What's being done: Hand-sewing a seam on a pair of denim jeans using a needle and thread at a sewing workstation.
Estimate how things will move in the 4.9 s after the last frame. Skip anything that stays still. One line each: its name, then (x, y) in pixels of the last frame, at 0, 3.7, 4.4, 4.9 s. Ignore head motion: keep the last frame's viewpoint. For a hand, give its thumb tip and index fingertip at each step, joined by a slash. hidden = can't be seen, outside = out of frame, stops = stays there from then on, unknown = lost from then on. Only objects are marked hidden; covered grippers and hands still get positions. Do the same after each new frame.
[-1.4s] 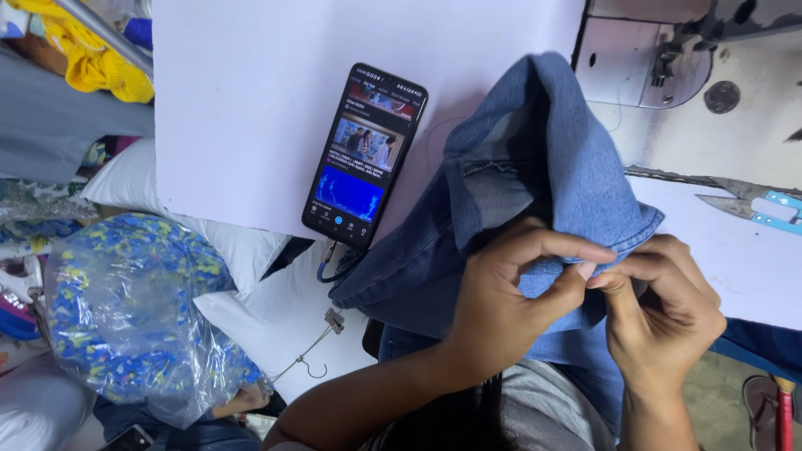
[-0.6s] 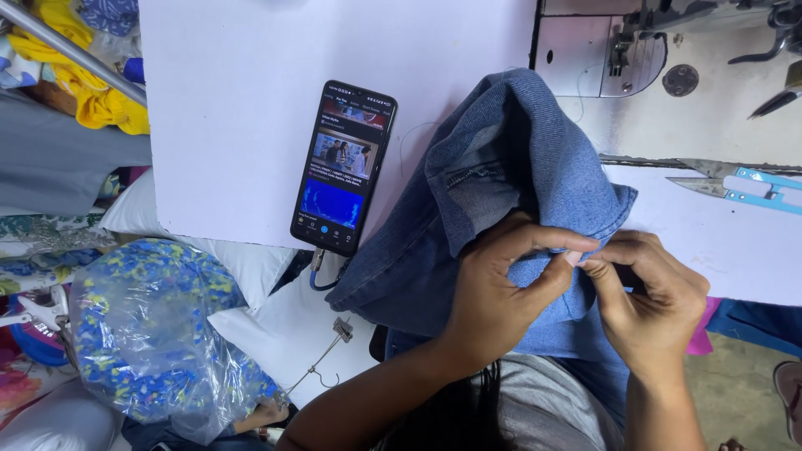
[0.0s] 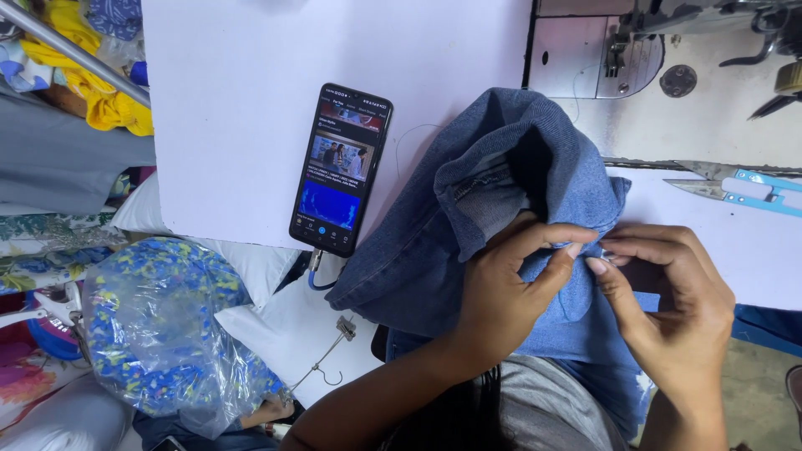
blue denim jeans: (501, 215) (498, 233) (497, 217) (497, 218)
left hand: (571, 246)/(590, 235) (522, 285)/(492, 214) (515, 282)/(491, 225) (515, 285)/(499, 242)

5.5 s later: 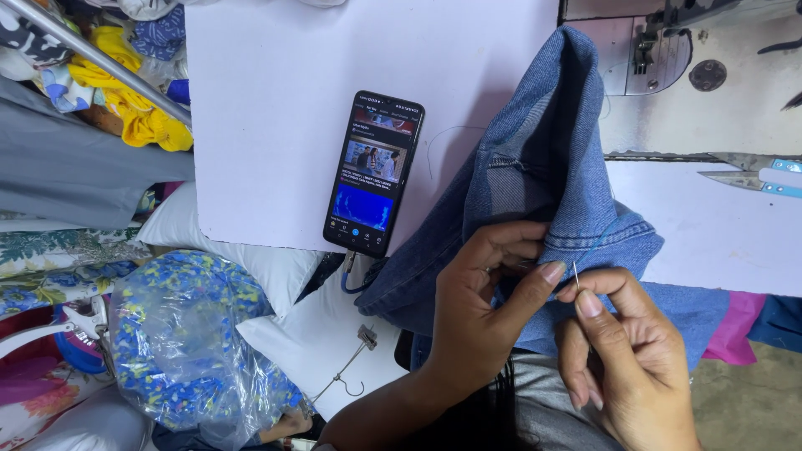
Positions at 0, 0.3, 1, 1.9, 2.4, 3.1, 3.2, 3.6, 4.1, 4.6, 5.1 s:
blue denim jeans: (539, 207) (541, 208) (546, 205) (548, 215) (552, 215) (285, 270) (257, 302) (286, 278) (601, 215) (591, 212) (584, 204)
left hand: (559, 270)/(546, 234) (558, 273)/(545, 235) (573, 264)/(558, 244) (571, 268)/(567, 259) (577, 273)/(560, 253) (363, 319)/(298, 273) (354, 324)/(292, 280) (348, 313)/(301, 278) (605, 249)/(584, 253) (610, 247)/(595, 240) (605, 240)/(583, 246)
right hand: (585, 301)/(560, 300) (586, 298)/(560, 299) (578, 285)/(564, 298) (574, 283)/(565, 305) (576, 286)/(562, 301) (377, 358)/(368, 347) (342, 381)/(334, 371) (380, 370)/(369, 366) (576, 297)/(561, 299) (588, 296)/(576, 302) (587, 292)/(579, 293)

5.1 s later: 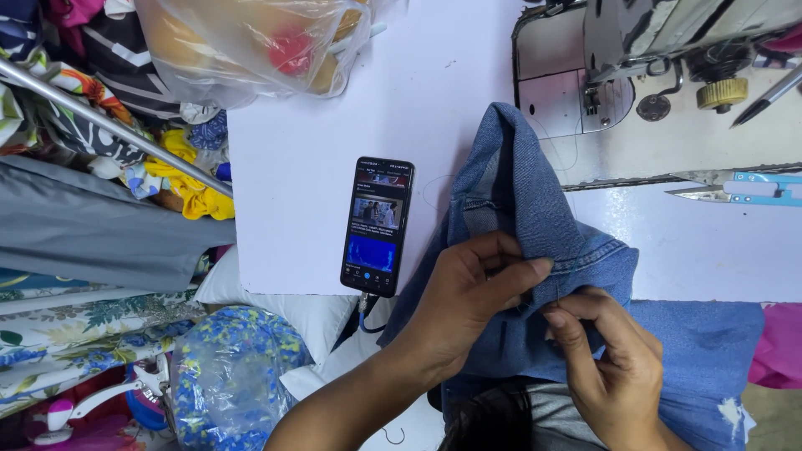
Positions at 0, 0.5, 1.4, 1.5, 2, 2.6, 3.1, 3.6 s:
blue denim jeans: (526, 238) (519, 234) (521, 236) (521, 238) (526, 238) (523, 236) (516, 236) (507, 251)
left hand: (547, 267)/(532, 273) (552, 272)/(525, 288) (583, 269)/(574, 269) (586, 272)/(580, 269) (590, 273)/(569, 283) (589, 267)/(573, 279) (588, 270)/(568, 281) (608, 351)/(567, 275)
right hand: (554, 314)/(549, 316) (566, 301)/(560, 315) (602, 267)/(605, 281) (603, 269)/(605, 280) (610, 269)/(611, 288) (608, 270)/(614, 281) (612, 289)/(615, 270) (620, 267)/(625, 273)

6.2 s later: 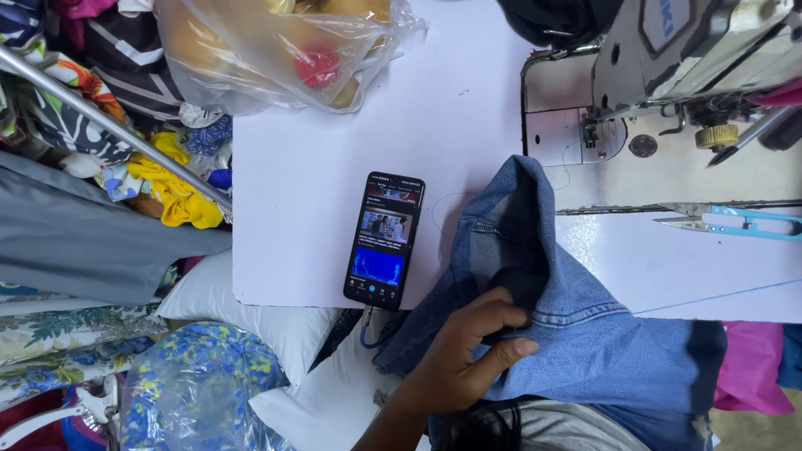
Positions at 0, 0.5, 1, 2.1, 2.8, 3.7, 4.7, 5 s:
blue denim jeans: (533, 288) (529, 281) (530, 271) (521, 272) (523, 274) (530, 265) stops
sewing needle with blue thread: hidden hidden (604, 328) hidden hidden (615, 312) (595, 315) (596, 317)
left hand: (532, 345)/(530, 333) (552, 341)/(536, 333) (548, 326)/(537, 326) (537, 300)/(536, 326) (561, 327)/(562, 310) (559, 307)/(560, 276) (554, 303)/(567, 289) (557, 305)/(570, 291)

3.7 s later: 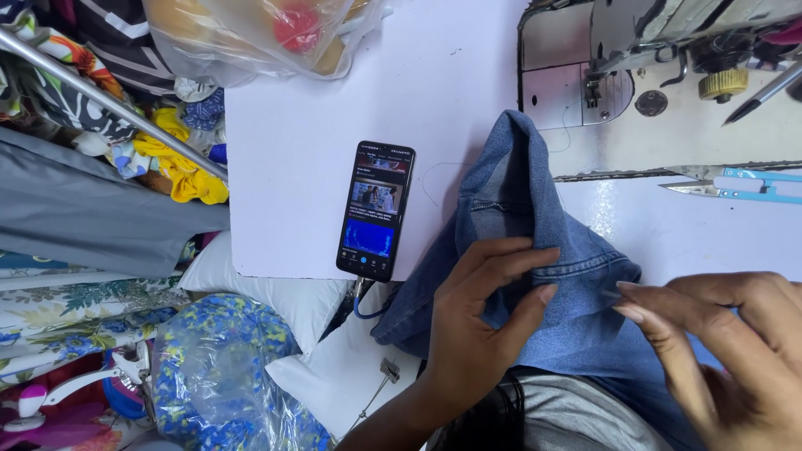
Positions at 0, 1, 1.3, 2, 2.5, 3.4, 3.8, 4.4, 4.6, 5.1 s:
blue denim jeans: (520, 244) (520, 249) (522, 249) (523, 247) (553, 237) (564, 221) (557, 219) (557, 219) (554, 220) (551, 220)
sewing needle with blue thread: (610, 294) (589, 298) (590, 300) (591, 295) hidden hidden hidden hidden hidden hidden
left hand: (549, 288)/(551, 256) (544, 285)/(558, 270) (547, 286)/(561, 272) (556, 294)/(568, 275) (611, 279)/(648, 268) (683, 245)/(701, 235) (678, 254)/(699, 232) (670, 253)/(691, 225) stops
right hand: (630, 303)/(625, 284) (621, 300)/(606, 305) (620, 302)/(607, 304) (628, 297)/(611, 299) (658, 285)/(649, 278) (673, 231)/(661, 247) (675, 230)/(661, 245) (671, 228)/(659, 242) stops

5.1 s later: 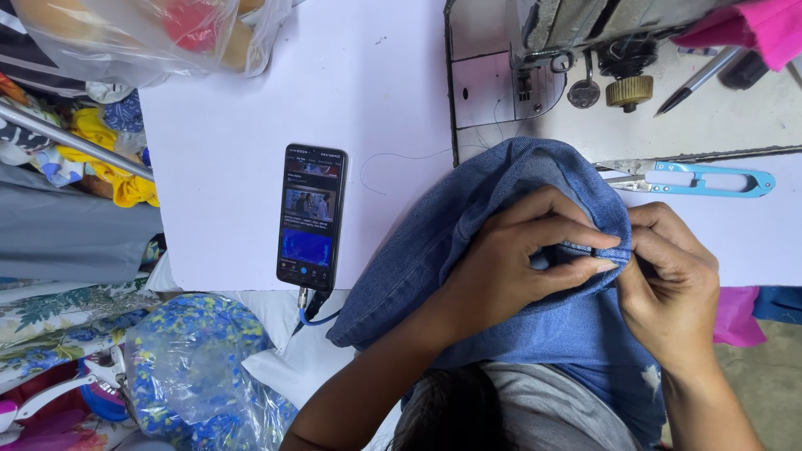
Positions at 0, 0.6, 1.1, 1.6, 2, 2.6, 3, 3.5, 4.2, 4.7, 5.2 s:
blue denim jeans: (482, 236) (482, 235) (483, 236) (480, 247) (473, 243) (487, 244) (487, 242) (480, 246) (478, 253) (477, 255) (472, 244)
sewing needle with blue thread: hidden hidden hidden hidden (620, 249) hidden hidden hidden (588, 222) (605, 256) hidden
left hand: (597, 266)/(617, 242) (596, 265)/(615, 240) (595, 264)/(613, 239) (591, 257)/(605, 234) (587, 265)/(570, 174) (595, 241)/(599, 183) (601, 231)/(602, 209) (598, 246)/(596, 230) (560, 214)/(560, 197) (561, 214)/(562, 195) (587, 237)/(591, 224)
right hand: (604, 233)/(595, 249) (604, 234)/(597, 251) (605, 234)/(595, 247) (617, 247)/(603, 241) (635, 260)/(634, 234) (604, 234)/(611, 245) (603, 233)/(614, 248) (603, 240)/(607, 247) (609, 234)/(597, 229) (632, 281)/(620, 264) (615, 238)/(623, 226)

